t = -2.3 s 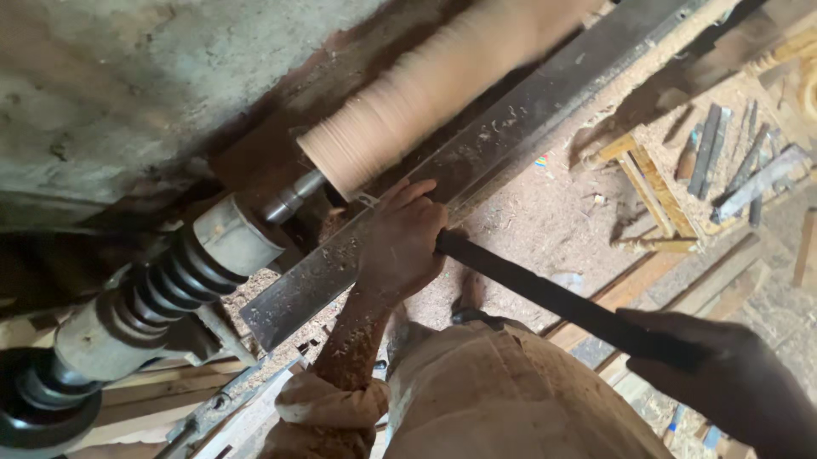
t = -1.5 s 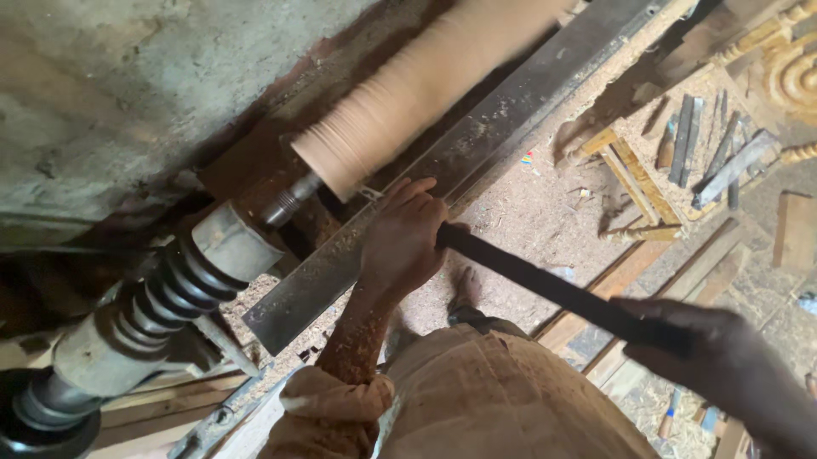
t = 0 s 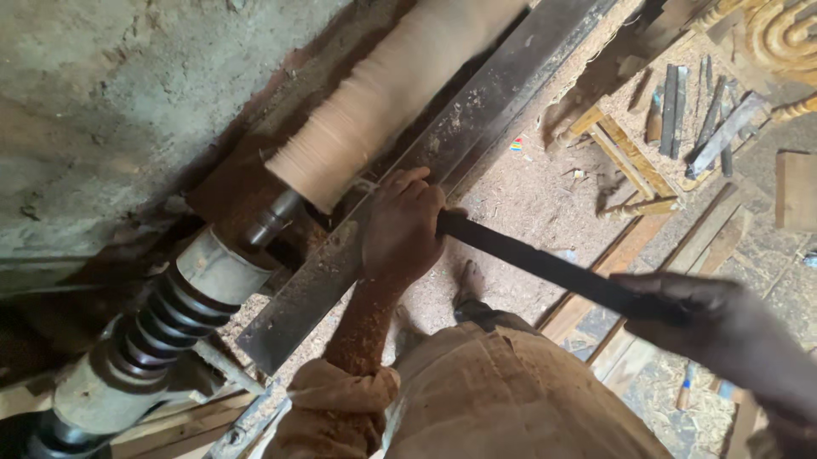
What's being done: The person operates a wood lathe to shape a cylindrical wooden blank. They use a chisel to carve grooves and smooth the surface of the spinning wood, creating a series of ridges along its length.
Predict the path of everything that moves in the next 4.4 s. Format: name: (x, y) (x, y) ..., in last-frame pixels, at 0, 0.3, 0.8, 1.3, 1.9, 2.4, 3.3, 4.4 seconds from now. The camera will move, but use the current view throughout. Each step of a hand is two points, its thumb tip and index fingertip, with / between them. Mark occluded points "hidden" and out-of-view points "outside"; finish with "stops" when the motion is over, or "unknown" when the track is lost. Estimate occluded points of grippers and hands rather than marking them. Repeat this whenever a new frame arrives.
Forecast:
long black turning chisel: (526, 258) (532, 259) (508, 294) (545, 256) (516, 288) (530, 255) (492, 290) (493, 303)
left hand: (461, 208)/(436, 208) (468, 201)/(439, 204) (470, 211)/(447, 208) (472, 196)/(447, 193) (467, 205)/(444, 205) (462, 201)/(442, 199) (451, 217)/(444, 212) (464, 221)/(440, 213)
right hand: (625, 327)/(614, 287) (626, 325)/(613, 283) (575, 401)/(589, 352) (645, 338)/(632, 292) (598, 389)/(602, 338) (625, 329)/(616, 295) (562, 401)/(555, 338) (548, 409)/(561, 356)

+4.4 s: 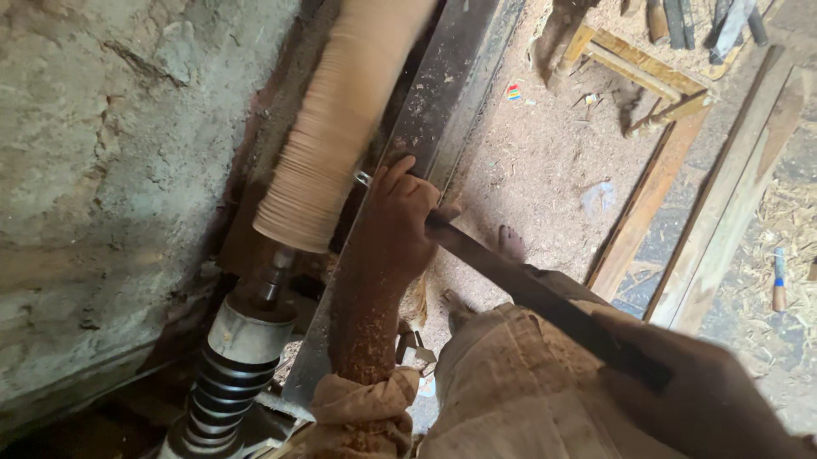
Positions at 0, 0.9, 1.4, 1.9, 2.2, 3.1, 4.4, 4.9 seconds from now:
long black turning chisel: (513, 280) (535, 252) (527, 250) (540, 190) (542, 210) (539, 230) (553, 160) (553, 184)
left hand: (456, 209)/(430, 208) (451, 182)/(434, 185) (450, 177)/(434, 180) (438, 180)/(432, 169) (443, 177)/(433, 172) (444, 169)/(440, 162) (445, 160)/(439, 149) (443, 157)/(443, 151)
right hand: (603, 370)/(604, 311) (640, 334)/(633, 285) (627, 337)/(625, 287) (675, 222)/(640, 186) (658, 258)/(634, 217) (644, 305)/(631, 258) (696, 183)/(660, 148) (681, 221)/(662, 182)

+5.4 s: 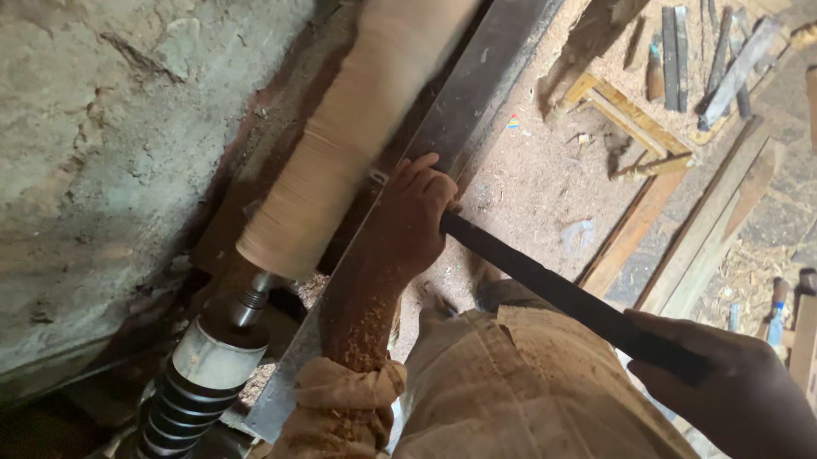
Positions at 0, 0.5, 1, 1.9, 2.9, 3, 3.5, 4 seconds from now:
long black turning chisel: (539, 279) (529, 290) (566, 235) (548, 250) (536, 251) (535, 252) (558, 202) (555, 221)
left hand: (444, 203)/(447, 196) (450, 201)/(453, 192) (491, 188)/(474, 169) (498, 183)/(466, 182) (485, 183)/(469, 174) (485, 182)/(469, 172) (470, 169)/(466, 150) (481, 170)/(467, 161)
right hand: (631, 370)/(633, 318) (612, 396)/(625, 342) (677, 310)/(671, 258) (645, 341)/(645, 284) (625, 343)/(629, 293) (624, 346)/(628, 297) (672, 254)/(661, 215) (664, 287)/(660, 245)

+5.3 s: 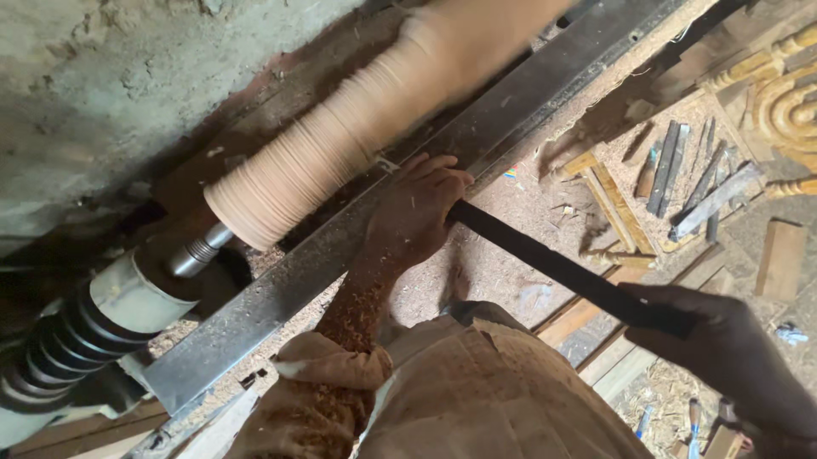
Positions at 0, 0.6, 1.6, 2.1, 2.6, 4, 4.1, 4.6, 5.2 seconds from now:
long black turning chisel: (536, 255) (532, 277) (514, 290) (551, 252) (538, 265) (549, 256) (539, 263) (507, 284) (541, 258)
left hand: (455, 201)/(461, 190) (456, 202)/(460, 192) (482, 195)/(486, 181) (481, 183)/(490, 164) (482, 193)/(487, 178) (472, 191)/(477, 179) (472, 188)/(474, 181) (478, 188)/(475, 182) (475, 183)/(478, 176)
right hand: (629, 332)/(624, 296) (614, 366)/(619, 327) (555, 407)/(580, 373) (621, 347)/(626, 311) (601, 365)/(608, 327) (621, 341)/(620, 303) (605, 354)/(609, 311) (543, 396)/(558, 356) (608, 346)/(604, 305)

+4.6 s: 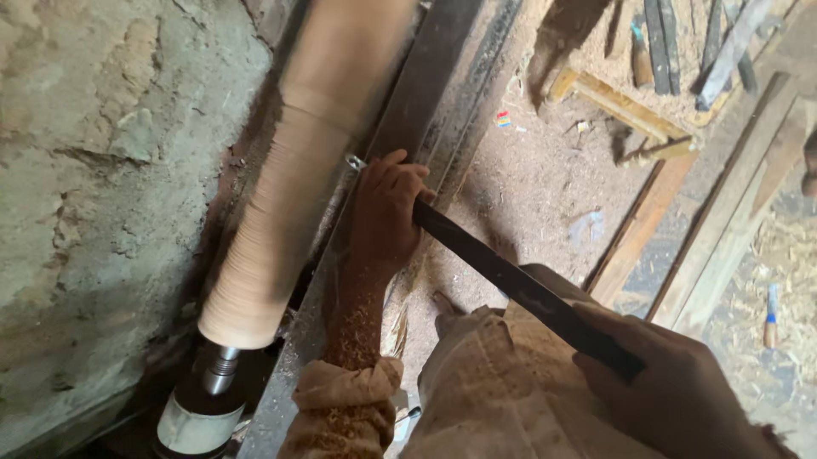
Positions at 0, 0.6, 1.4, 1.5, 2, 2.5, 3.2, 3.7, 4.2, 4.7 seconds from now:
long black turning chisel: (495, 269) (520, 227) (488, 280) (484, 283) (471, 283) (511, 253) (486, 275) (509, 253) (532, 204) (545, 186)
left hand: (427, 191)/(421, 189) (422, 188)/(420, 182) (429, 193)/(417, 192) (429, 193)/(417, 191) (432, 189)/(419, 189) (421, 192)/(423, 184) (433, 185)/(420, 185) (429, 189)/(427, 184) (425, 195)/(426, 164) (407, 166)/(402, 135)
right hand: (578, 360)/(582, 314) (630, 282)/(610, 241) (558, 380)/(564, 327) (549, 384)/(559, 335) (529, 394)/(542, 346) (593, 332)/(595, 288) (553, 377)/(561, 328) (596, 334)/(597, 286) (656, 240)/(639, 202) (664, 235)/(654, 191)

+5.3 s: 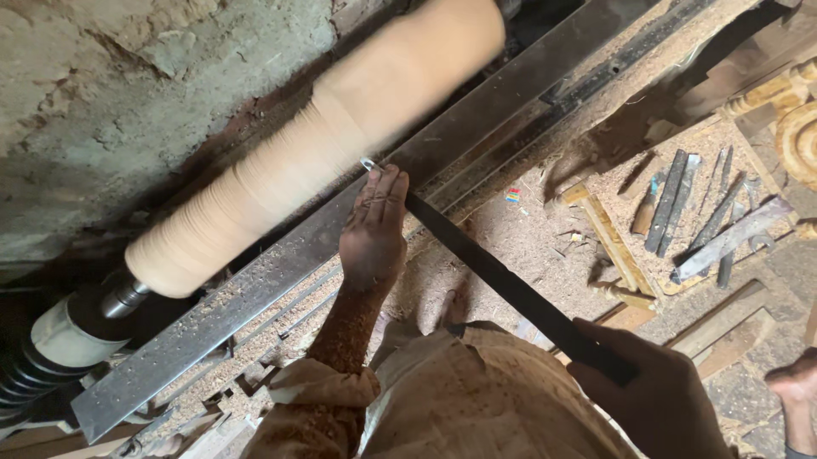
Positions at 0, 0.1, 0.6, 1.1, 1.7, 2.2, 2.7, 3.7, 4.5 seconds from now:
long black turning chisel: (498, 277) (496, 273) (503, 271) (496, 272) (483, 276) (474, 291) (480, 298) (504, 283) (485, 328)
left hand: (386, 208)/(399, 176) (386, 208)/(400, 175) (388, 210)/(398, 174) (386, 211)/(393, 173) (386, 206)/(388, 176) (384, 209)/(389, 181) (378, 222)/(385, 185) (389, 217)/(393, 179) (410, 228)/(417, 199)
right hand: (573, 371)/(583, 329) (572, 371)/(581, 327) (581, 354)/(590, 318) (571, 356)/(581, 318) (552, 366)/(558, 324) (536, 385)/(545, 344) (541, 391)/(555, 348) (577, 371)/(577, 329) (533, 437)/(549, 398)

